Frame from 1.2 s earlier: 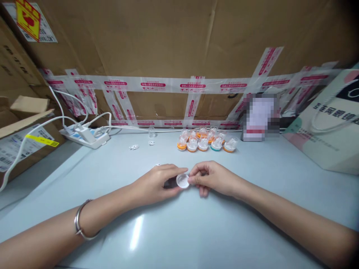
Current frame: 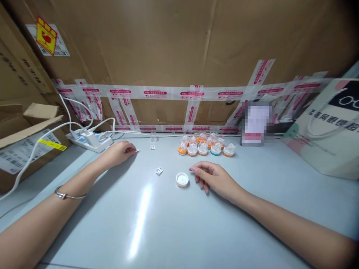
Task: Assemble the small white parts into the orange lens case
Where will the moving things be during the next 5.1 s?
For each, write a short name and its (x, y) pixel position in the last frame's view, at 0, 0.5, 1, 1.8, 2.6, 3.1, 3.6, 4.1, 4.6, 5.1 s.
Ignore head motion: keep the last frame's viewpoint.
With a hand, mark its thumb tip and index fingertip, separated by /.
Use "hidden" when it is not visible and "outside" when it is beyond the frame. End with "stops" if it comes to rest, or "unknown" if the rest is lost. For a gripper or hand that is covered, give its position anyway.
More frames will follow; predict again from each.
white perforated lens holder stem: (137, 151) (179, 175) (188, 167) (185, 174) (184, 179) (185, 181) (182, 184) (183, 183) (181, 182) (185, 173)
small white perforated lens basket flap: (159, 171) (159, 171) (159, 171) (172, 177) (178, 179) (180, 181) (182, 185) (182, 183) (181, 183) (184, 173)
left hand: (136, 152)/(135, 152) (176, 175)/(177, 178) (164, 168)/(166, 166) (172, 181)/(174, 181) (177, 182)/(184, 174) (178, 184)/(186, 178) (178, 189)/(189, 181) (182, 186)/(187, 180) (186, 185)/(180, 185) (162, 158)/(165, 156)
right hand: (191, 169)/(191, 173) (184, 176)/(179, 168) (190, 167)/(184, 165) (187, 172)/(184, 169) (186, 176)/(179, 173) (186, 177)/(185, 174) (184, 188)/(186, 176) (183, 184)/(187, 174) (185, 187)/(186, 182) (189, 178)/(186, 176)

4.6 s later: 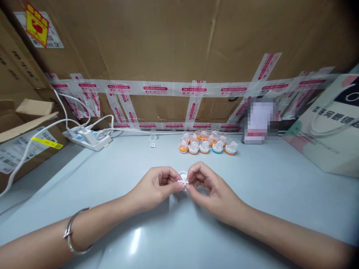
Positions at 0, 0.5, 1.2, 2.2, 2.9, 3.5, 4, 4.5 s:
white perforated lens holder stem: (184, 182) (188, 172) (186, 173) (186, 176) (186, 179) (184, 175) (180, 169) (182, 174)
small white perforated lens basket flap: (183, 182) (186, 172) (185, 173) (185, 177) (185, 180) (183, 175) (179, 168) (181, 174)
small white perforated lens basket flap: (153, 145) (153, 145) hidden (183, 176) (184, 179) (182, 174) (179, 168) (182, 173)
left hand: (188, 185)/(182, 185) (163, 157)/(166, 154) (158, 151)/(162, 149) (184, 181)/(190, 172) (185, 186)/(189, 173) (186, 178)/(183, 178) (177, 169)/(181, 163) (182, 175)/(183, 173)
right hand: (187, 187)/(188, 182) (191, 177)/(188, 176) (191, 171)/(193, 171) (189, 176)/(189, 174) (186, 181)/(186, 175) (184, 180)/(184, 176) (185, 185)/(184, 168) (182, 186)/(180, 175)

